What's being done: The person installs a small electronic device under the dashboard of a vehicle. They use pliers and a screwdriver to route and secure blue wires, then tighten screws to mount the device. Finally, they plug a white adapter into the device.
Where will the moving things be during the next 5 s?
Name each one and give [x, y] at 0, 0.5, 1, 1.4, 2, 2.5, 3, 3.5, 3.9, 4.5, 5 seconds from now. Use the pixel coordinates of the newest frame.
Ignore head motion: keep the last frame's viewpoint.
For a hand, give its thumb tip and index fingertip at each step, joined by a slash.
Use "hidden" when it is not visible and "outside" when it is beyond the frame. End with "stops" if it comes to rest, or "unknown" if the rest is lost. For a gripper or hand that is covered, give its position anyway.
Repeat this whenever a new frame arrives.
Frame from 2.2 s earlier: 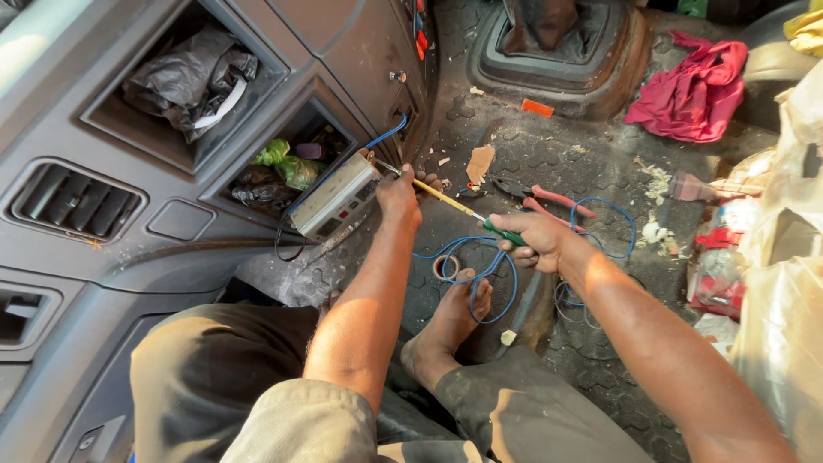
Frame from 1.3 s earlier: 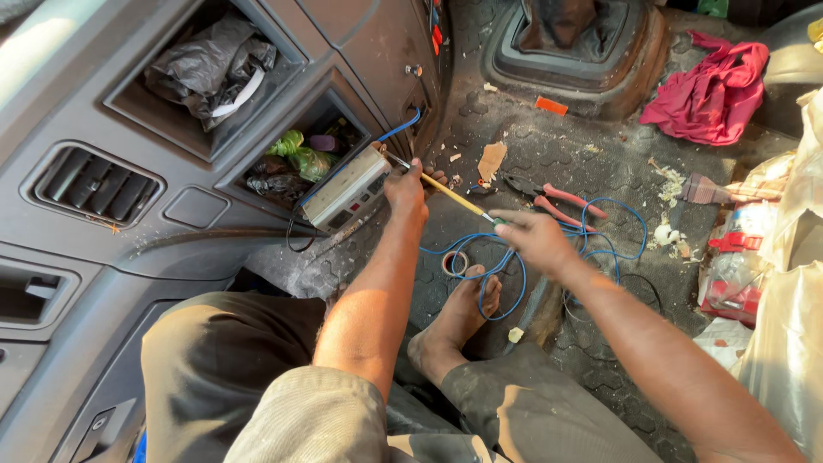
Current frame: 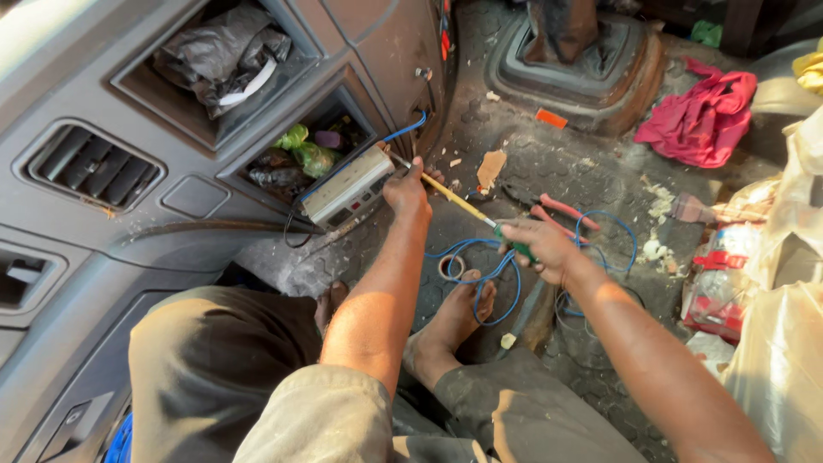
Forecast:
long screwdriver with yellow shaft and green handle: [463, 203] [462, 203] [463, 201] [473, 209] [413, 266] [390, 291] [385, 287] [373, 293] [380, 289] [386, 280] [377, 283]
left hand: [417, 155]/[421, 164] [415, 159]/[416, 167] [413, 154]/[418, 160] [433, 158]/[428, 162] [352, 209]/[361, 209] [345, 212]/[350, 208] [355, 211]/[351, 203] [346, 210]/[347, 205] [348, 207]/[350, 204] [353, 214]/[354, 205] [351, 215]/[355, 206]
right hand: [505, 229]/[499, 220] [503, 229]/[497, 222] [502, 231]/[499, 213] [518, 252]/[517, 239] [449, 306]/[455, 292] [410, 345]/[413, 339] [400, 341]/[406, 331] [385, 343]/[380, 344] [383, 345]/[389, 317] [399, 328]/[396, 320] [394, 324]/[392, 319]

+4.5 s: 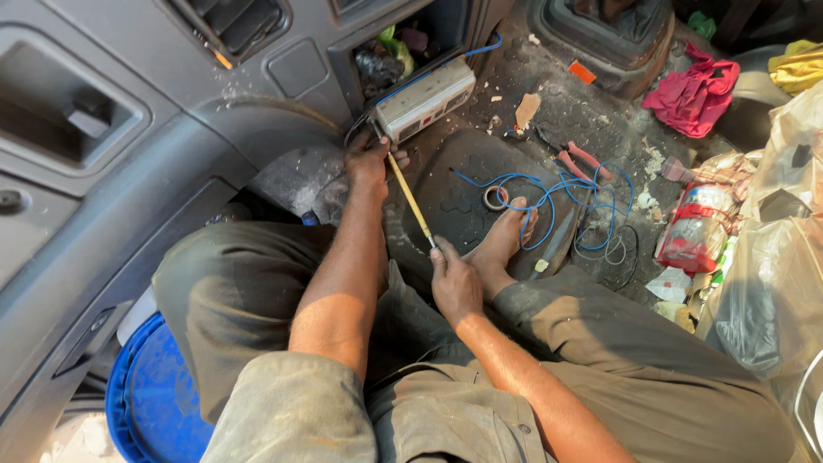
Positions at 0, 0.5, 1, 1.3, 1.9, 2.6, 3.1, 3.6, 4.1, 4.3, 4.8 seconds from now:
right hand: [431, 254]/[422, 248] [434, 248]/[427, 244] [430, 249]/[413, 253] [429, 247]/[421, 245] [436, 247]/[422, 250] [424, 246]/[409, 266] [425, 247]/[427, 249] [420, 255]/[413, 256] [427, 253]/[410, 242] [413, 262]/[421, 233] [410, 264]/[409, 255]

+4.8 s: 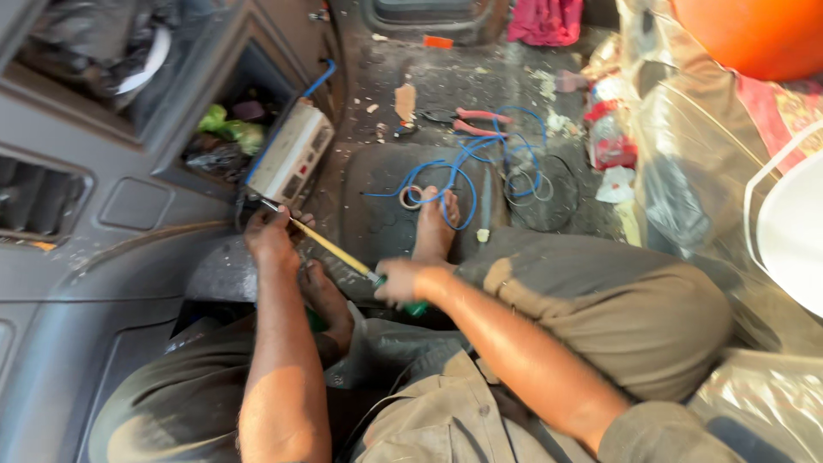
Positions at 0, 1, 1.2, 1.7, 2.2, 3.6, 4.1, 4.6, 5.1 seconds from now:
long screwdriver with yellow shaft and green handle: [342, 256] [514, 148] [508, 128] [517, 145] stops
roll of tape: [411, 197] [408, 202] [417, 152] [484, 160] stops
left hand: [283, 204]/[281, 203] [409, 220]/[401, 197] [430, 172]/[408, 154] [471, 171]/[473, 156] [350, 159]/[348, 127] [628, 358]/[689, 157] unknown
right hand: [373, 293]/[372, 284] [497, 179]/[500, 187] [499, 172]/[502, 172] [512, 157]/[519, 149] [511, 144]/[517, 127] [491, 3]/[477, 5] outside/[474, 5] outside outside

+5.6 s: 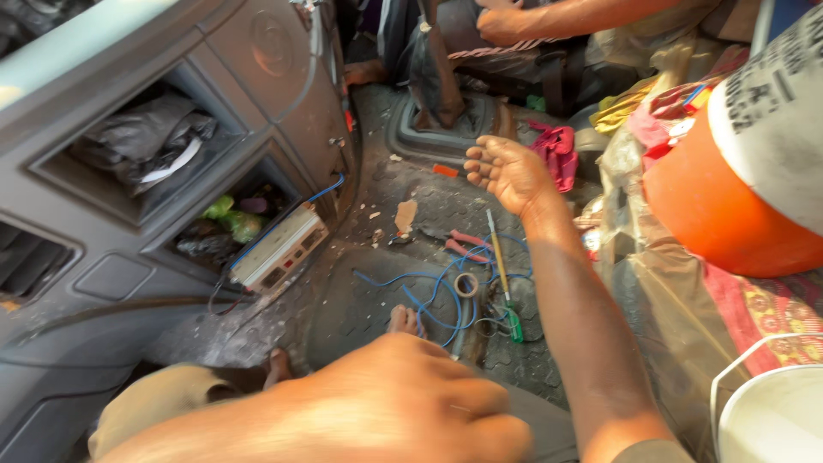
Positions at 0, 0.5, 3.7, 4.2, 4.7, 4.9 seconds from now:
left hand: outside/[465, 442] outside/[496, 449] [312, 339]/[295, 311] [286, 344]/[287, 300] [281, 349]/[278, 310] [281, 348]/[278, 308]

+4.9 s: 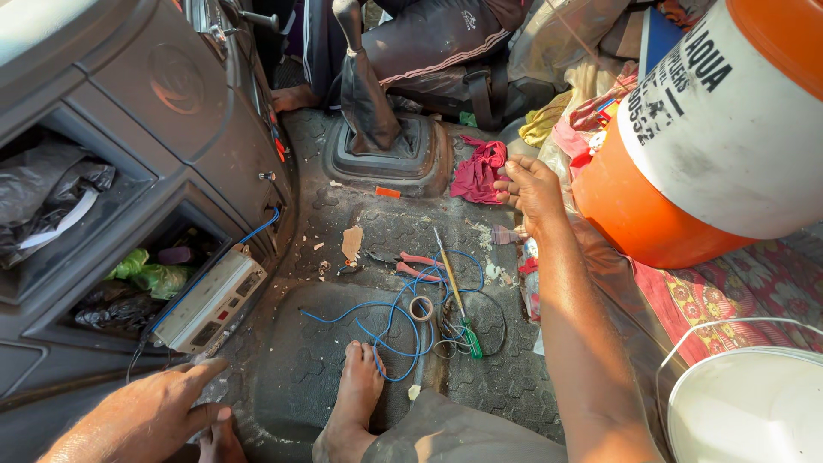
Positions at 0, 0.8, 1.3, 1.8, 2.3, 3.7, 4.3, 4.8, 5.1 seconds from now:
white plug adapter with cable: [535, 21] [535, 21] [535, 21] [481, 171] [262, 327] [306, 292] [290, 288] stops
left hand: [223, 412]/[216, 364] [225, 406]/[220, 354] [223, 404]/[218, 353] [234, 402]/[222, 362] [284, 361]/[238, 333] [176, 379]/[147, 356] [180, 404]/[156, 364] [173, 411]/[153, 364] [172, 413]/[156, 366]
right hand: [510, 163]/[508, 160] [496, 149]/[492, 144] [500, 136]/[512, 117] [476, 141]/[464, 147] [277, 281]/[255, 309] [306, 302]/[320, 283] [292, 297]/[304, 282] stops

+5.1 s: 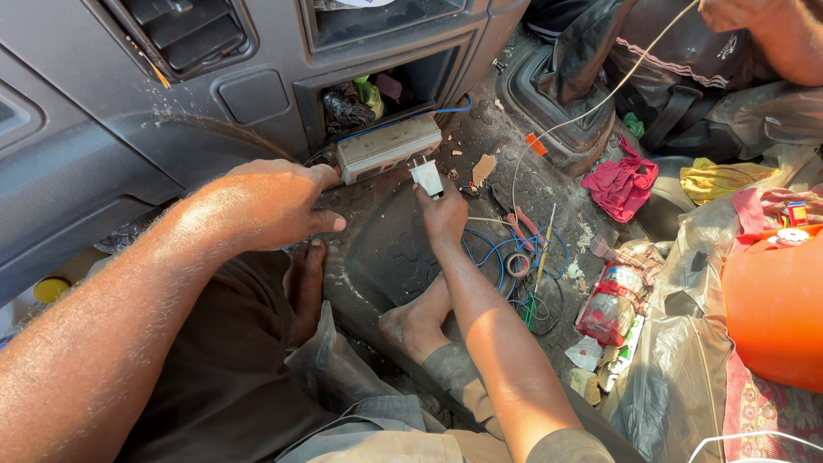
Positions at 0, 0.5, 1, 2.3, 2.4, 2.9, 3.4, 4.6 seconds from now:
left hand: [340, 230]/[330, 178] [348, 235]/[338, 182] [348, 220]/[346, 177] [332, 293]/[344, 243] [334, 290]/[346, 239] [363, 257]/[368, 214] [416, 252]/[416, 208] [387, 141]/[384, 111]
right hand: [417, 186]/[433, 176] [414, 179]/[432, 170] [410, 183]/[436, 156] [490, 83]/[489, 78] [494, 86]/[494, 78] [471, 305]/[468, 281] [442, 298]/[435, 266] [412, 309]/[400, 284]

